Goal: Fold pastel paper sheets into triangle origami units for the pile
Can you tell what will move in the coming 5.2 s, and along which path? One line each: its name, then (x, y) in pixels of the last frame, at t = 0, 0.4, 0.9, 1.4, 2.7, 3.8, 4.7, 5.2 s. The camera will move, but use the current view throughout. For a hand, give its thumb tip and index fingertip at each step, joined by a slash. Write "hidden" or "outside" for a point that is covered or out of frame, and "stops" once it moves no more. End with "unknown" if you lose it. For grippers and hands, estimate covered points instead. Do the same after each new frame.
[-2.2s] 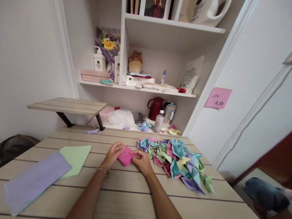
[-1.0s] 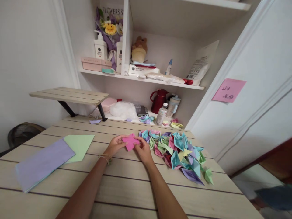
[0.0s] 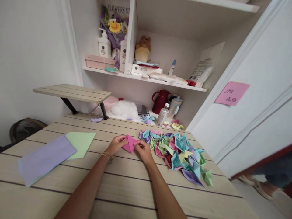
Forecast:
bright pink origami paper: (130, 144) (132, 138) (133, 138) (132, 138) (131, 140) (135, 142) (132, 143) (132, 143)
left hand: (129, 141)/(130, 138) (129, 139)/(129, 133) (129, 140)/(132, 142) (130, 143)/(130, 140) (131, 142)/(133, 138) (134, 146)/(136, 141) (130, 140)/(131, 140) (130, 140)/(129, 139)
right hand: (135, 145)/(133, 145) (137, 143)/(139, 142) (135, 143)/(137, 141) (135, 144)/(136, 143) (137, 141)/(134, 140) stops

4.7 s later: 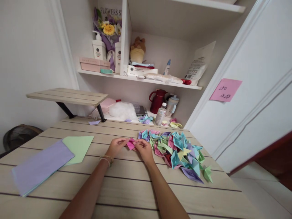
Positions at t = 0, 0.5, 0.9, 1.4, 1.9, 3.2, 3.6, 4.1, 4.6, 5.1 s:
left hand: (129, 142)/(130, 141) (128, 142)/(128, 140) (131, 145)/(131, 141) (130, 143)/(130, 141) (130, 144)/(131, 139) (131, 145)/(132, 144) (131, 145)/(132, 146) (130, 144)/(130, 147) (128, 141)/(129, 143) (131, 146)/(130, 138)
right hand: (135, 144)/(134, 142) (136, 142)/(135, 142) (132, 146)/(133, 141) (133, 145)/(132, 143) (134, 143)/(133, 140) (133, 145)/(133, 141) (134, 144)/(132, 143) (133, 146)/(132, 146) (132, 148)/(130, 149) (136, 145)/(134, 145)

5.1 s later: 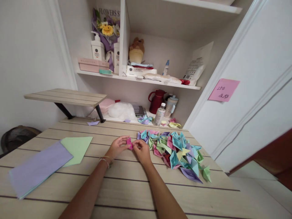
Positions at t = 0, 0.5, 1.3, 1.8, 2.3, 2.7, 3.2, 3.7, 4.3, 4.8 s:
bright pink origami paper: (130, 144) (128, 145) (129, 144) (129, 144) (128, 141) (135, 134) (146, 135) stops
lavender origami paper: (40, 168) (40, 168) (40, 168) (40, 168) (40, 168) (40, 168) (40, 168) (39, 169) (44, 167) (107, 142)
left hand: (130, 146)/(129, 138) (130, 149)/(128, 142) (129, 145)/(127, 139) (129, 147)/(127, 140) (125, 139)/(126, 137) (124, 138)/(125, 136) (126, 141)/(127, 140) (126, 143)/(126, 141) (126, 142)/(126, 142) (122, 143)/(125, 145)
right hand: (135, 145)/(133, 145) (133, 145)/(131, 146) (131, 146)/(132, 143) (131, 146)/(132, 143) (134, 143)/(133, 142) (139, 141)/(138, 140) (144, 141)/(147, 136) (67, 167)/(56, 152) (62, 167)/(64, 170) (116, 145)/(114, 142)

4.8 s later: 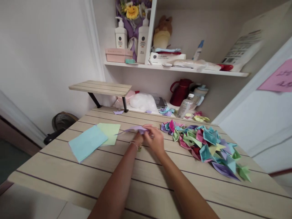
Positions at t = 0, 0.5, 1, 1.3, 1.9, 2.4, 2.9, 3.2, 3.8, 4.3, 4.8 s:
lavender origami paper: (135, 129) (161, 128) (158, 133) (157, 128) (160, 128) (158, 126) (160, 132) (159, 129) (158, 126) (155, 127) (160, 131)
left hand: (147, 130)/(150, 133) (157, 138)/(150, 120) (155, 135)/(154, 130) (154, 130)/(154, 128) (154, 129)/(151, 128) (156, 132)/(155, 127) (160, 140)/(158, 133) (159, 137)/(157, 135) (160, 135)/(159, 133) (156, 130)/(154, 124) (160, 138)/(159, 128)
right hand: (146, 132)/(143, 129) (172, 135)/(169, 135) (173, 136)/(171, 126) (167, 145)/(166, 129) (171, 134)/(172, 135) (171, 134)/(167, 132) (164, 141)/(163, 135) (167, 137)/(166, 131) (166, 139)/(164, 132) (165, 137)/(172, 125) (164, 139)/(164, 133)

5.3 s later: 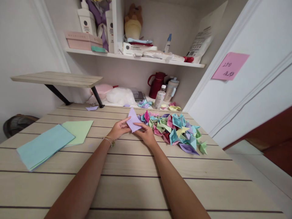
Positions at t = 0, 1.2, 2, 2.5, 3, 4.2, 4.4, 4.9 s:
lavender origami paper: (134, 121) (134, 125) (135, 128) (135, 132) (137, 133) (134, 130) (136, 128) (134, 127)
left hand: (132, 130)/(131, 118) (130, 124)/(131, 125) (131, 125)/(133, 127) (133, 127)/(134, 125) (133, 132)/(134, 128) (131, 127)/(131, 124) (131, 129)/(131, 125) (132, 131)/(132, 124)
right hand: (135, 131)/(134, 125) (137, 128)/(136, 128) (137, 129)/(138, 123) (138, 130)/(136, 128) (138, 131)/(137, 127) (138, 127)/(137, 128) (141, 125)/(141, 123) (136, 130)/(137, 123)

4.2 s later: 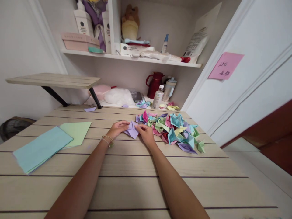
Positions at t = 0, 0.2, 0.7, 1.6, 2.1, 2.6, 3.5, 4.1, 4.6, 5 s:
right hand: (136, 127)/(135, 128) (139, 125)/(139, 123) (135, 130)/(135, 123) (134, 129)/(135, 124) (136, 128)/(134, 127) (139, 129)/(137, 126) (138, 126)/(137, 125) (134, 130)/(135, 124) (134, 130)/(134, 126) (133, 131)/(133, 131)

